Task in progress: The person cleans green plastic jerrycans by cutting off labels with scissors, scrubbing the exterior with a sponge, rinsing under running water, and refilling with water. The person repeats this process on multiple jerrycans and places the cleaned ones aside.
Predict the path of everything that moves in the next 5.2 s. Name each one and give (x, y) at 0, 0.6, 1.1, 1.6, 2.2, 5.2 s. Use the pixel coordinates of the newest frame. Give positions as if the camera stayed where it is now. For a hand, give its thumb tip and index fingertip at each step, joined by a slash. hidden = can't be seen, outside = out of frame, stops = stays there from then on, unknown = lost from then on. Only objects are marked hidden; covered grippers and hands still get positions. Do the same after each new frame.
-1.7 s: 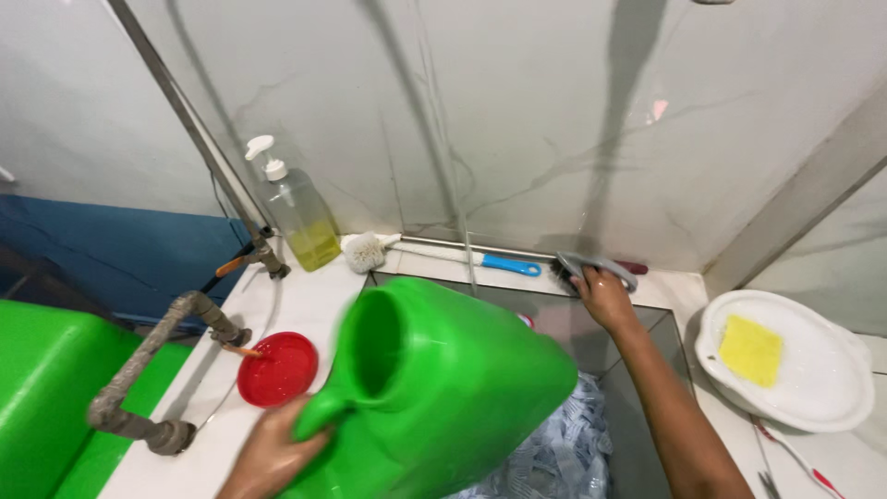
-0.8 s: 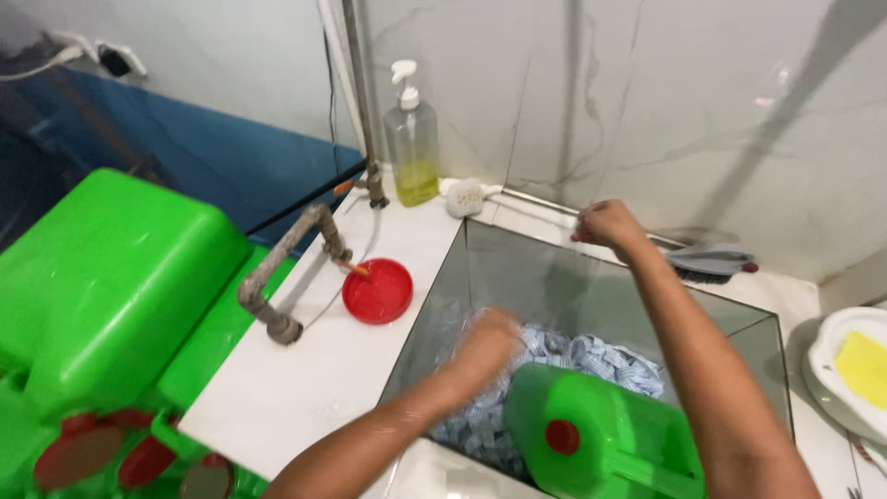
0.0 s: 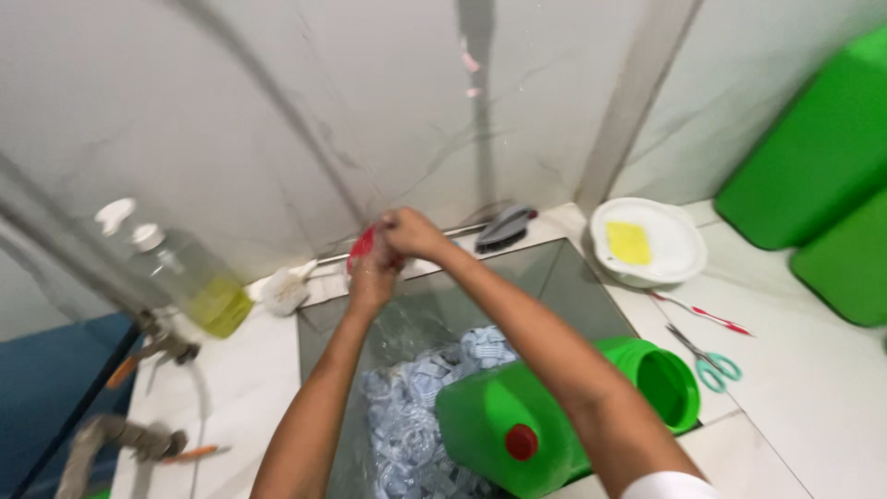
green plastic jerrycan: (541, 423) (541, 423) (541, 423) (572, 421) (566, 408) outside
red screw lid: (366, 252) (408, 264) (524, 300) (654, 382) (623, 359) outside
orange valve lever: (122, 371) (117, 373) (135, 374) (139, 387) stops
left hand: (397, 260)/(399, 256) (196, 329)/(162, 318) (194, 359)/(150, 356) (576, 412)/(561, 390) (539, 390)/(534, 386) unknown
right hand: (381, 234)/(378, 236) (426, 295)/(406, 289) (552, 268)/(548, 268) (674, 345)/(667, 332) (640, 350)/(647, 369) outside

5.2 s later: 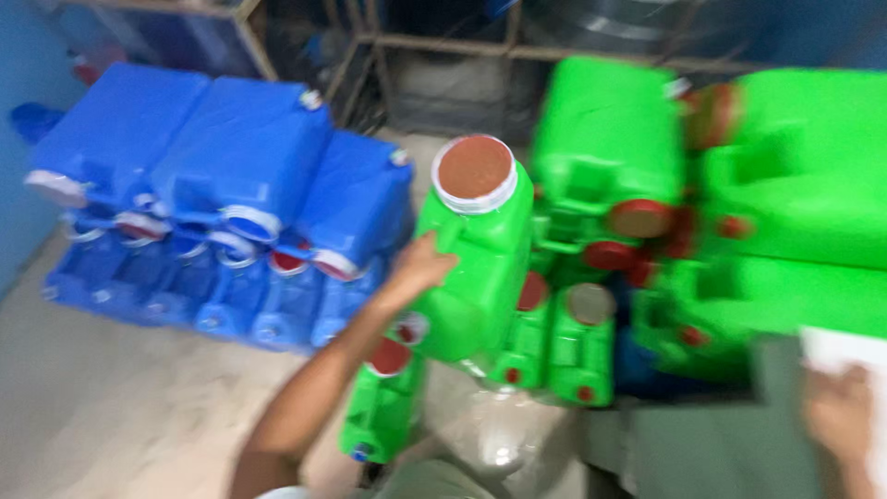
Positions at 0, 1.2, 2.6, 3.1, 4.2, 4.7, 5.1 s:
green plastic jerrycan: (471, 270) outside outside outside outside outside outside
brownish-red screw lid: (474, 168) outside outside outside outside outside outside
long white plastic seal strip: (474, 205) outside outside outside outside outside hidden
left hand: (454, 255)/(439, 246) outside outside outside outside outside outside
right hand: (814, 362)/(841, 360) outside outside outside unknown

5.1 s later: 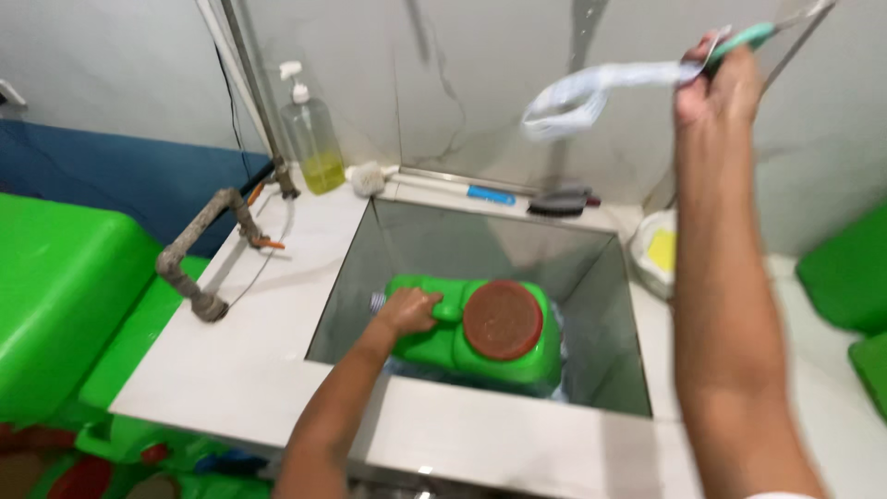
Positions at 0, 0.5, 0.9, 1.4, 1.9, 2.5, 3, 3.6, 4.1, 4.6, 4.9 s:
green plastic jerrycan: (471, 335) (471, 297) (479, 299) (479, 301) (484, 297) (472, 299) (466, 295) (461, 300) (468, 296) (468, 295) (470, 310)
brownish-red screw lid: (502, 319) (444, 223) (433, 221) (437, 228) (445, 224) (437, 229) (423, 234) (414, 248) (427, 246) (433, 229) (446, 229)
teal-handled scissors: (759, 30) (594, 260) (550, 344) (558, 311) (538, 310) (568, 302) (553, 307) (553, 275) (555, 239) (638, 304) (673, 356)
long white plastic seal strip: (596, 90) (572, 300) hidden hidden hidden hidden hidden hidden hidden hidden hidden
small white plastic cap seal: (378, 301) (481, 340) (510, 308) (517, 323) (522, 322) (528, 318) (531, 300) (541, 274) (547, 243) hidden hidden
left hand: (437, 316)/(441, 302) (482, 279)/(482, 283) (485, 247)/(485, 250) (490, 257)/(492, 260) (502, 258)/(502, 259) (499, 259)/(499, 261) (491, 249)/(490, 250) (478, 241)/(474, 247) (493, 248)/(485, 251) (480, 274)/(482, 271) (457, 292)/(456, 296)
right hand: (718, 42)/(716, 41) (579, 257)/(578, 262) (556, 335)/(541, 373) (552, 310)/(541, 340) (539, 325)/(544, 309) (552, 311)/(554, 306) (549, 321)/(557, 315) (559, 294)/(570, 279) (561, 261)/(565, 249) (631, 325)/(657, 326) (683, 372)/(684, 376)

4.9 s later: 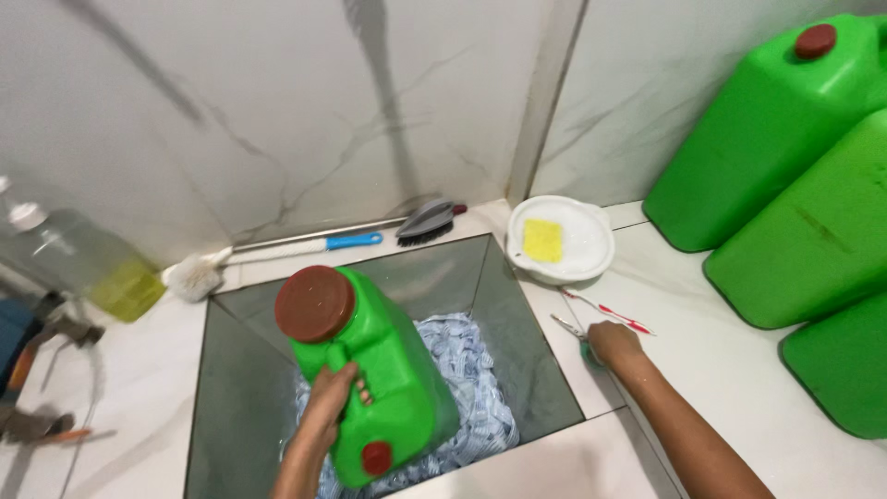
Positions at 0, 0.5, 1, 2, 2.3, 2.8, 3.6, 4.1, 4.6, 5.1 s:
green plastic jerrycan: (377, 381) (420, 360) (428, 361) (386, 361) (361, 371) (346, 388) (347, 390) (379, 372) (371, 373) (375, 385)
brownish-red screw lid: (315, 304) (456, 283) (464, 288) (366, 284) (280, 323) (254, 341) (255, 341) (395, 322) (327, 418) (303, 440)
yellow sponge: (542, 240) (531, 235) (450, 242) (377, 388) (351, 440) (339, 360) (377, 363) (431, 292) (394, 283) (339, 299)
left hand: (355, 367)/(355, 372) (420, 344)/(399, 331) (447, 331)/(420, 332) (365, 343)/(337, 352) (297, 370)/(287, 392) (271, 381)/(270, 404) (262, 392)/(275, 419) (332, 350)/(325, 358) (335, 329)/(305, 311) (350, 347)/(329, 324)
right hand: (595, 342)/(597, 345) (517, 233)/(529, 208) (446, 268)/(450, 261) (361, 401)/(354, 390) (369, 460)/(342, 444) (359, 364)/(345, 350) (375, 376)/(373, 350) (429, 289)/(416, 298) (387, 290)/(390, 277) (342, 304)/(348, 306)

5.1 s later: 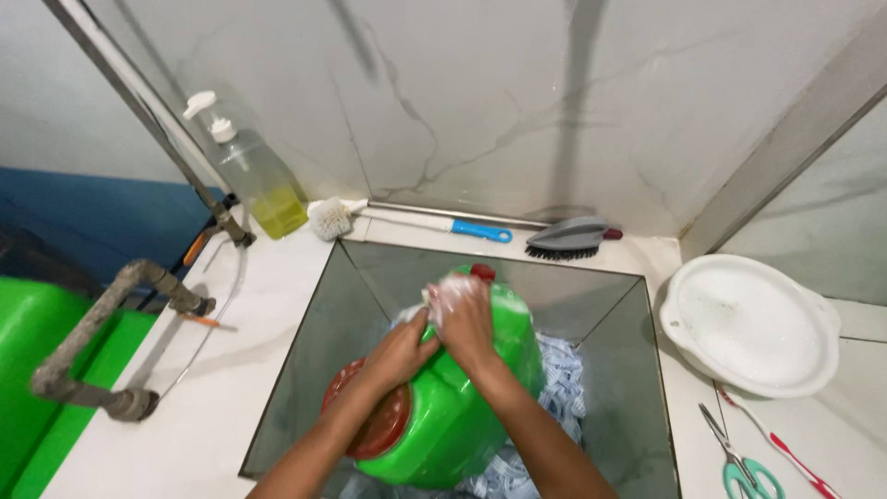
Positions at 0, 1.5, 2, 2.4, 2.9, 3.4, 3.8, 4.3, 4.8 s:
green plastic jerrycan: (450, 388) (433, 377) (432, 372) (452, 373) (482, 381) (469, 385) (470, 394) (475, 360) (454, 376)
brownish-red screw lid: (367, 410) (347, 412) (355, 406) (382, 388) (565, 333) (519, 306) (510, 296) (540, 315) (512, 310)
yellow sponge: (443, 294) (510, 347) (479, 368) (494, 350) (517, 322) (617, 299) (710, 315) stops
orange valve lever: (195, 249) (195, 249) (195, 249) (195, 249) (195, 249) (195, 249) (195, 249) (206, 237) (188, 231)
left hand: (440, 340)/(429, 308) (388, 310)/(374, 299) (389, 304)/(378, 297) (446, 299)/(429, 268) (495, 343)/(462, 328) (473, 352)/(439, 344) (470, 333)/(463, 337) (195, 215)/(187, 226) (346, 264)/(334, 249)
right hand: (446, 296)/(451, 299) (495, 328)/(490, 329) (473, 367)/(479, 350) (442, 347)/(435, 338) (546, 348)/(534, 319) (631, 316)/(622, 294) (503, 284)/(504, 255) (497, 293)/(517, 280) (474, 273)/(490, 266)

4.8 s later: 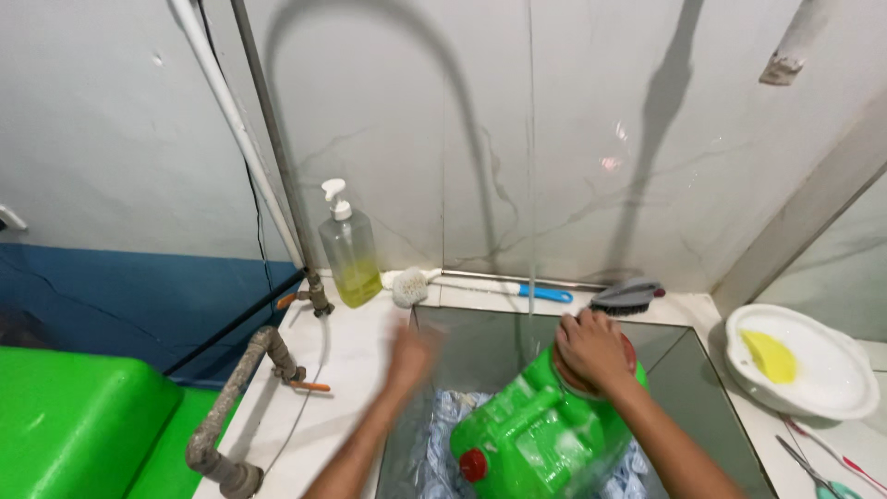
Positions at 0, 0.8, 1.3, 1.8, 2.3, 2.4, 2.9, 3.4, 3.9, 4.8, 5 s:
green plastic jerrycan: (547, 430) (522, 430) (565, 418) (550, 414) (503, 435) (500, 435) (536, 433) (576, 442) (588, 442) (532, 461) (539, 457)
brownish-red screw lid: (596, 360) (500, 328) (604, 358) (580, 336) (463, 340) (452, 347) (548, 338) (641, 400) (672, 404) (501, 289) (504, 287)
left hand: (445, 324)/(425, 313) (491, 373)/(471, 359) (547, 353)/(549, 330) (525, 339)/(515, 325) (455, 385)/(445, 401) (452, 395)/(444, 410) (535, 378)/(514, 368) (570, 407)/(563, 387) (588, 404)/(587, 393) (530, 468)/(523, 445) (544, 470)/(538, 443)
right hand: (556, 329)/(566, 322) (522, 281)/(517, 291) (516, 278)/(510, 286) (517, 284)/(513, 294) (518, 285)/(516, 298) (512, 289)/(510, 298) (510, 311)/(535, 282) (592, 370)/(596, 374) (611, 392)/(618, 367) (516, 275)/(508, 262) (523, 267)/(512, 272)

